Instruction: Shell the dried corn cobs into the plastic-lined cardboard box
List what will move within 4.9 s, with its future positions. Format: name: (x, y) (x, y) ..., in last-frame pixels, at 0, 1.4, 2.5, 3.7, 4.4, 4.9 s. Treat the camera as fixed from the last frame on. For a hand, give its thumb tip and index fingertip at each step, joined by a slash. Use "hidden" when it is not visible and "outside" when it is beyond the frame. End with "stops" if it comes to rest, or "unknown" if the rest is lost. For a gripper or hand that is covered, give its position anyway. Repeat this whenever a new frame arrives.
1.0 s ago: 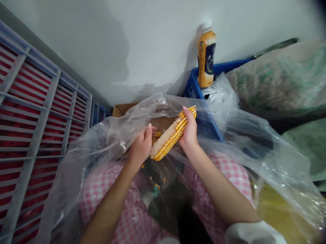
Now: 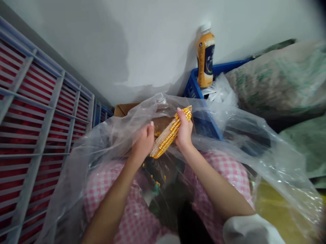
dried yellow corn cob: (171, 133) (165, 141) (158, 142) stops
left hand: (152, 124)/(155, 130) (153, 123)/(160, 138) (150, 119)/(156, 128) (146, 116)/(152, 123) (141, 115)/(150, 120) (153, 121)/(162, 133)
right hand: (179, 110)/(179, 116) (167, 118)/(168, 121) (159, 122)/(163, 124) (158, 121)/(163, 126) (156, 121)/(161, 127) (161, 120)/(163, 130)

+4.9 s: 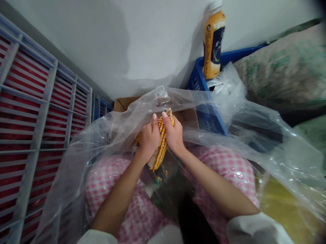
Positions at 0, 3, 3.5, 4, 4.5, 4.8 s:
dried yellow corn cob: (160, 140) (162, 141) (167, 126) (172, 130) (171, 130) (172, 126)
left hand: (155, 116)/(164, 129) (161, 123)/(164, 128) (169, 133)/(161, 130) (168, 131)/(166, 138) (150, 116)/(154, 119) (167, 124)/(168, 130)

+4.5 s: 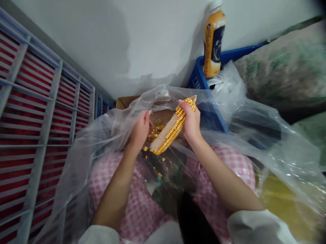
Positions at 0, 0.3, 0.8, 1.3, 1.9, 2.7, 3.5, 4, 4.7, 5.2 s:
dried yellow corn cob: (172, 127) (173, 123) (167, 131) (165, 132) (164, 134) stops
left hand: (152, 113)/(155, 117) (168, 121)/(169, 127) (154, 115)/(157, 123) (167, 123)/(168, 128) (171, 130)/(168, 131) (171, 127)/(168, 131) (169, 123)/(169, 129) (165, 119)/(172, 123) (162, 118)/(172, 124) (164, 118)/(172, 121)
right hand: (180, 101)/(182, 107) (174, 103)/(178, 109) (171, 108)/(172, 112) (165, 110)/(169, 116) (168, 109)/(167, 114) (167, 109)/(167, 113) (167, 108)/(167, 112) (167, 106)/(167, 112) (169, 104)/(167, 112) (165, 107)/(166, 115)

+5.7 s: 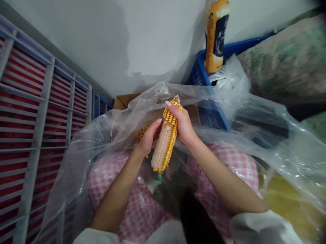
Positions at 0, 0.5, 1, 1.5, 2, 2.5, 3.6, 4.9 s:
dried yellow corn cob: (167, 136) (165, 137) (166, 136) (167, 136) (166, 134) (174, 123) (175, 128) (173, 124)
left hand: (163, 118)/(172, 122) (166, 120)/(172, 120) (168, 121)/(172, 119) (169, 123)/(174, 118) (140, 113)/(150, 116) (174, 135)/(165, 124) (173, 129)/(168, 136) (148, 112)/(157, 120)

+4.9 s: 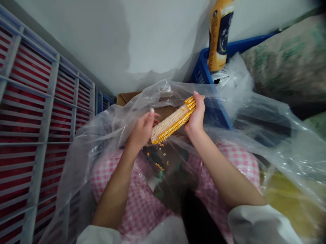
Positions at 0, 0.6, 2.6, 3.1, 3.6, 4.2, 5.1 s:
dried yellow corn cob: (175, 121) (174, 123) (169, 129) (169, 122) (162, 134) (171, 121) (175, 117)
left hand: (151, 109)/(159, 117) (164, 119)/(163, 132) (161, 112)/(165, 121) (165, 113)/(167, 119) (155, 107)/(163, 118) (165, 120)/(164, 127) (168, 124)/(164, 124)
right hand: (195, 92)/(185, 95) (186, 99)/(183, 102) (173, 104)/(174, 110) (164, 107)/(169, 112) (164, 109)/(167, 114) (177, 102)/(177, 106) (188, 93)/(183, 98)

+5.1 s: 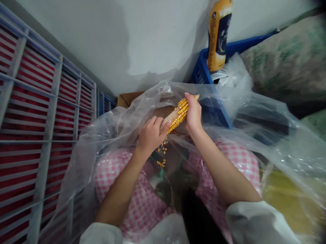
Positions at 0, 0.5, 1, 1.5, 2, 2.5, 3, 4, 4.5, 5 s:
dried yellow corn cob: (176, 117) (171, 123) (173, 117) (176, 120) (174, 127) (174, 121) (174, 126) (172, 126) (169, 124) (170, 131)
left hand: (169, 124)/(165, 124) (146, 107)/(158, 121) (162, 119)/(160, 120) (161, 117)/(164, 129) (157, 112)/(163, 129) (168, 118)/(169, 131) (166, 115)/(167, 133) (167, 115)/(166, 132) (157, 107)/(169, 121) (154, 108)/(166, 120)
right hand: (188, 94)/(183, 98) (187, 96)/(183, 103) (187, 95)/(182, 105) (188, 96)/(187, 100) (185, 98)/(185, 103) (178, 101)/(181, 104) (177, 103)/(180, 106) (176, 102)/(178, 106) (169, 106)/(177, 110) (169, 110)/(174, 111)

